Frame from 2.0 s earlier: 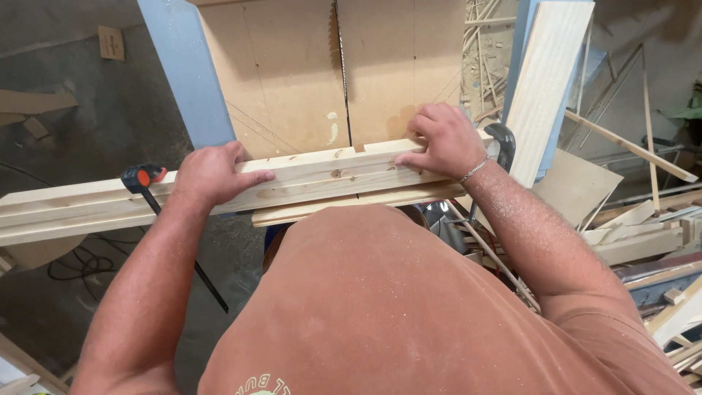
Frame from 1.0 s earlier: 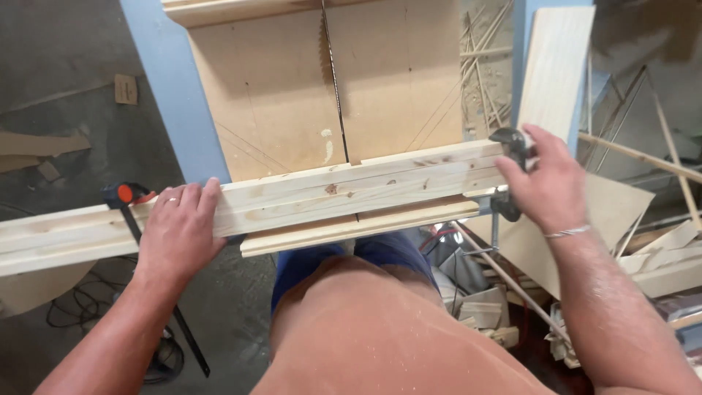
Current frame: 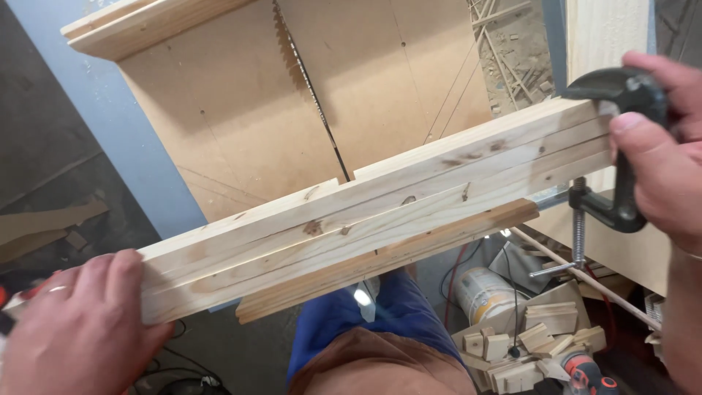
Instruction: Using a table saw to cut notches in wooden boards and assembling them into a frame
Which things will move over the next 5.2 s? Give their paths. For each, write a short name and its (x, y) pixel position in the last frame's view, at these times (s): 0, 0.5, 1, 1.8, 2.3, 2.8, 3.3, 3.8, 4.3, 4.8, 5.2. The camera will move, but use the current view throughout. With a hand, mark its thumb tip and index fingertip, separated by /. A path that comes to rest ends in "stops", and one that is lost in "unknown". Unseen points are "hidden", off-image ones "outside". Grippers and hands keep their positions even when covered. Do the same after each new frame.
clamped bundle of long pine boards: (236, 256) (215, 280) (201, 277) (201, 269) (203, 270) (189, 274) (182, 280) (183, 284) (191, 275) stops
left hand: (164, 320)/(131, 262) (186, 319)/(169, 275) (177, 305)/(163, 267) (172, 296)/(161, 262) (169, 298)/(162, 262) (289, 203)/(266, 218) (286, 207)/(262, 217) (314, 293)/(280, 220) (309, 278)/(278, 217) (296, 284)/(283, 215) (296, 283)/(283, 214)
right hand: (621, 127)/(630, 61) (558, 153)/(563, 105) (400, 263)/(377, 185) (388, 253)/(377, 179) (388, 253)/(381, 175) (367, 190)/(395, 177) (360, 187)/(394, 172) (403, 269)/(384, 173) (542, 120)/(540, 97) (538, 116)/(536, 89) (541, 115)/(536, 89)

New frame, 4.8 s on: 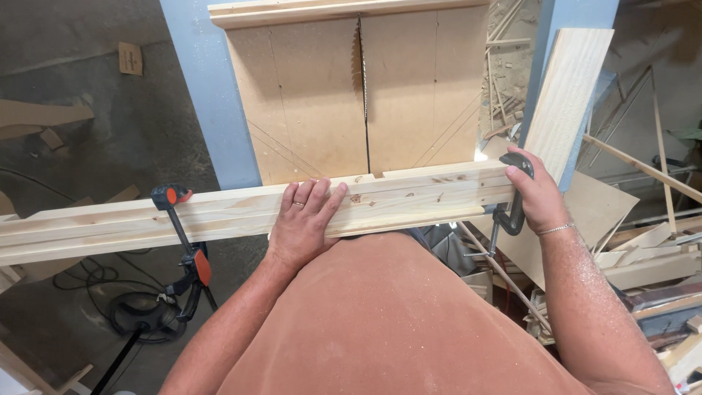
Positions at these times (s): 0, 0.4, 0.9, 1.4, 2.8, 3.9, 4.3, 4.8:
clamped bundle of long pine boards: (269, 210) (270, 210) (270, 210) (269, 210) (269, 212) (270, 213) (259, 222) (260, 200)
wooden crosscut sled: (364, 102) (364, 102) (364, 102) (364, 102) (364, 102) (364, 102) (367, 113) (363, 88)
left hand: (335, 230)/(346, 186) (335, 230)/(346, 186) (337, 230)/(345, 186) (335, 234)/(344, 185) (258, 227)/(266, 187) (260, 226)/(268, 188) (296, 256)/(313, 204) (317, 217)/(333, 175)
right hand: (509, 167)/(513, 147) (511, 167)/(514, 146) (510, 166)/(512, 146) (464, 185)/(501, 146) (402, 220)/(405, 175) (401, 219)/(407, 174) (403, 227)/(408, 183) (412, 206)/(407, 161)

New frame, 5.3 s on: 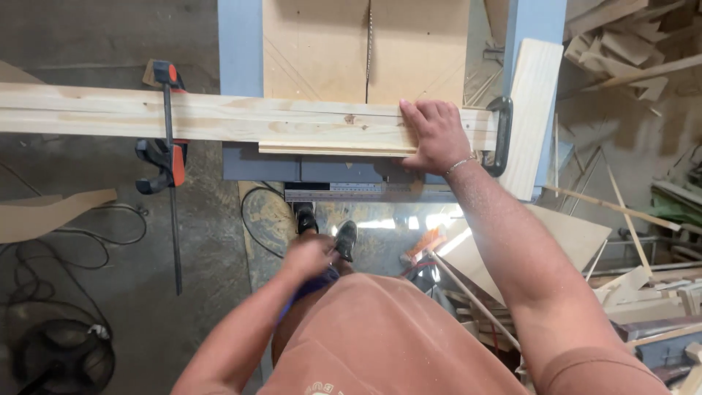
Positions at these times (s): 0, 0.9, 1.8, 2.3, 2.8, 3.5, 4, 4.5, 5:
clamped bundle of long pine boards: (261, 121) (267, 121) (286, 98) (252, 103) (251, 108) (257, 101) (261, 99) (263, 73) (261, 28)
wooden crosscut sled: (369, 49) (369, 49) (369, 49) (369, 49) (372, 25) (371, 14) (372, 12) outside outside
left hand: (338, 246)/(335, 240) (333, 155)/(332, 152) (300, 177)/(309, 171) (358, 244)/(358, 224) (338, 100)/(328, 94) (345, 76)/(325, 84) (348, 93)/(325, 86) (306, 111)/(325, 55) (307, 78)/(323, 7)
right hand: (405, 159)/(401, 100) (413, 162)/(410, 102) (407, 158)/(405, 102) (410, 150)/(411, 92) (399, 157)/(406, 92) (399, 77)/(412, 90) (412, 145)/(410, 82) (410, 123)/(411, 64) (419, 80)/(416, 17)

